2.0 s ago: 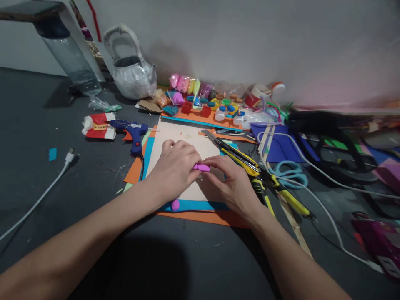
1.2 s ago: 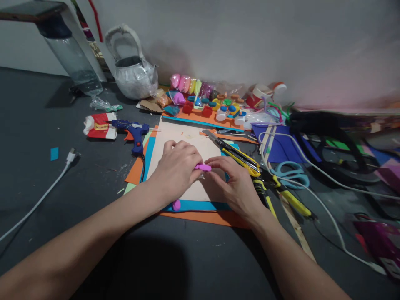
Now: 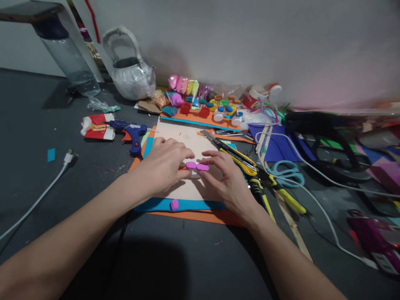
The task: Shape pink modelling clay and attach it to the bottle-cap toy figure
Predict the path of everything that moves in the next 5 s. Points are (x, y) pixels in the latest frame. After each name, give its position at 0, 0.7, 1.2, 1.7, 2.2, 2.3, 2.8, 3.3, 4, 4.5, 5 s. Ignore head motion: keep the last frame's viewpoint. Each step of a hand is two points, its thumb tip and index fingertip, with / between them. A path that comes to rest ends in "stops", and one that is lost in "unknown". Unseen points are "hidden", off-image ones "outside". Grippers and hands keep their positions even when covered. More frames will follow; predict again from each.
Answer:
bottle-cap toy figure with green and white wheels: (189, 171) hidden hidden hidden (189, 172) (189, 171) (192, 160) (192, 160) (185, 177) stops
oval pink clay piece: (191, 165) hidden hidden hidden (190, 165) (190, 164) (199, 155) (204, 153) (207, 169) (205, 168) (207, 171)
left hand: (193, 171)/(192, 161) (199, 170)/(197, 167) (202, 168)/(197, 168) (200, 168)/(197, 167) (188, 169)/(191, 159) (188, 169)/(193, 160) (188, 157)/(187, 149) (209, 170)/(209, 166) (204, 191)/(205, 172) (201, 190)/(200, 179) (203, 193)/(202, 181)
right hand: (199, 170)/(199, 165) (205, 179)/(202, 162) (203, 183)/(200, 159) (202, 181)/(201, 159) (200, 176)/(200, 165) (198, 177)/(198, 164) (202, 173)/(211, 169) (201, 184)/(210, 176) (210, 184)/(211, 181) (212, 186)/(209, 177) (210, 185)/(207, 180)

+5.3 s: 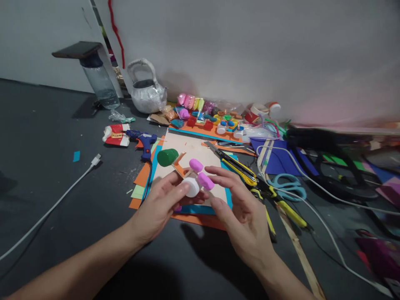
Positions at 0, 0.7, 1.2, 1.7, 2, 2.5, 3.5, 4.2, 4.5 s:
bottle-cap toy figure with green and white wheels: (184, 174) (183, 177) (190, 182) (188, 175) (189, 177) (191, 178) (181, 173) (181, 171) (180, 169)
oval pink clay piece: (196, 166) (187, 173) (196, 181) (191, 172) (192, 174) (196, 178) (186, 172) (187, 169) (185, 167)
yellow and black utility knife: (233, 163) (233, 163) (233, 163) (233, 163) (231, 160) (240, 147) (248, 188) stops
left hand: (195, 182)/(201, 171) (194, 184)/(202, 177) (198, 193)/(209, 195) (189, 175)/(205, 176) (186, 178)/(205, 178) (188, 180)/(214, 184) (178, 169)/(204, 174) (177, 165)/(203, 172) (177, 168)/(202, 168)
right hand: (209, 196)/(206, 180) (205, 213)/(196, 183) (206, 216)/(203, 190) (229, 172)/(230, 163) (238, 169)/(238, 164) (246, 164)/(250, 153) (257, 192)/(257, 182) (258, 195)/(256, 185) unknown

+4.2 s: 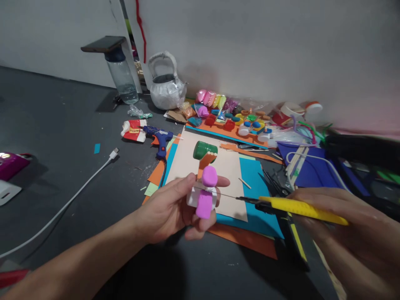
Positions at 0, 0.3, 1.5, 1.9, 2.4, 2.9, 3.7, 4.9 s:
bottle-cap toy figure with green and white wheels: (203, 178) (202, 176) (204, 179) (205, 179) (192, 168) (192, 187) (198, 201) (199, 205)
oval pink clay piece: (209, 176) (208, 174) (211, 177) (212, 178) (200, 163) (203, 186) (213, 205) (215, 213)
yellow and black utility knife: (286, 207) (287, 207) (290, 208) (287, 210) (289, 166) (244, 172) (249, 167) (249, 167)
left hand: (199, 171)/(229, 182) (198, 174)/(228, 177) (202, 174)/(228, 182) (202, 174)/(227, 183) (196, 171)/(217, 168) (223, 216)/(220, 195) (225, 230)/(224, 203) (236, 240)/(227, 209)

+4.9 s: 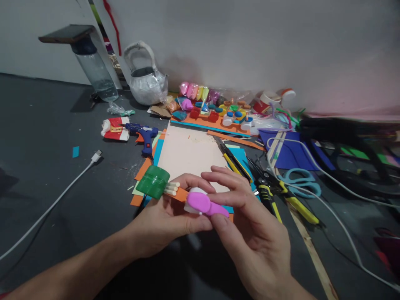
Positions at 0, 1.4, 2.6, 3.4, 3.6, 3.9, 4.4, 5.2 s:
oval pink clay piece: (199, 201) (196, 192) (189, 186) (195, 196) stops
left hand: (218, 223)/(210, 196) (213, 223)/(217, 211) (211, 215)/(213, 206) (209, 227)/(216, 215) (210, 231)/(214, 215) (211, 226)/(217, 212) (216, 228)/(218, 212) (214, 221)/(213, 202)
right hand: (210, 209)/(204, 201) (214, 223)/(202, 215) (217, 226)/(204, 185) (213, 234)/(202, 210) (214, 235)/(202, 210) (223, 245)/(208, 220) (224, 242)/(209, 225) (216, 230)/(213, 210)

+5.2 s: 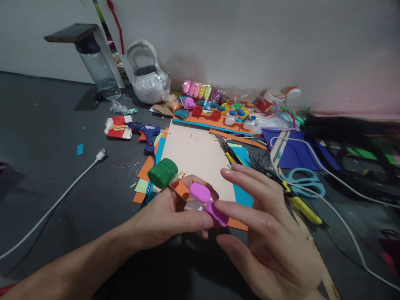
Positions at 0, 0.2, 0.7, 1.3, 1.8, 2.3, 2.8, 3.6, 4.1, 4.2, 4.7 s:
bottle-cap toy figure with green and white wheels: (186, 193) (187, 196) (189, 198) (187, 191) (181, 198) (183, 202) (186, 195) (189, 194) (189, 194) (190, 194) (192, 196)
oval pink clay piece: (200, 193) (204, 193) (205, 198) (198, 197) (198, 214) (200, 223) (199, 203) (208, 181) (207, 180) (208, 181) (209, 184)
left hand: (216, 218)/(215, 200) (218, 217)/(218, 201) (217, 221)/(220, 201) (209, 215)/(216, 197) (211, 222)/(214, 185) (212, 229)/(213, 193) (216, 218)/(215, 191) (224, 230)/(218, 190) (225, 230)/(220, 193) (225, 230)/(222, 196) (223, 223)/(225, 197)
right hand: (218, 227)/(215, 207) (212, 224)/(212, 198) (211, 222)/(211, 199) (208, 231)/(204, 200) (214, 223)/(214, 202) (211, 224)/(213, 212) (210, 221)/(212, 201) (222, 201)/(223, 190) (220, 201)/(219, 191) (222, 204)/(221, 188) (226, 215)/(224, 194)

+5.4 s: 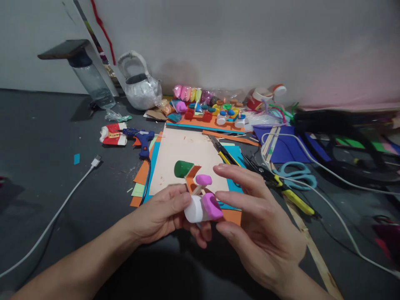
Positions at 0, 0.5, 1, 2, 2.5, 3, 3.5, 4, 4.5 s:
bottle-cap toy figure with green and white wheels: (196, 192) (197, 193) (198, 193) (200, 199) (196, 200) (196, 200) (195, 200) stops
oval pink clay piece: (204, 180) (207, 183) (202, 182) (222, 186) (210, 202) (206, 203) (205, 203) (204, 202) (202, 201)
left hand: (194, 191)/(213, 205) (193, 192)/(215, 202) (193, 193)/(216, 200) (196, 199)/(217, 198) (197, 197)/(213, 207) (201, 199)/(217, 200) (202, 198)/(218, 203) (199, 196)/(215, 205) (203, 197)/(216, 203)
right hand: (215, 222)/(214, 197) (210, 226)/(219, 183) (207, 229)/(218, 181) (224, 192)/(220, 185) (213, 210)/(209, 199) (211, 214)/(206, 203) (209, 212)/(206, 201) (208, 215)/(203, 202) (205, 212)/(200, 202)

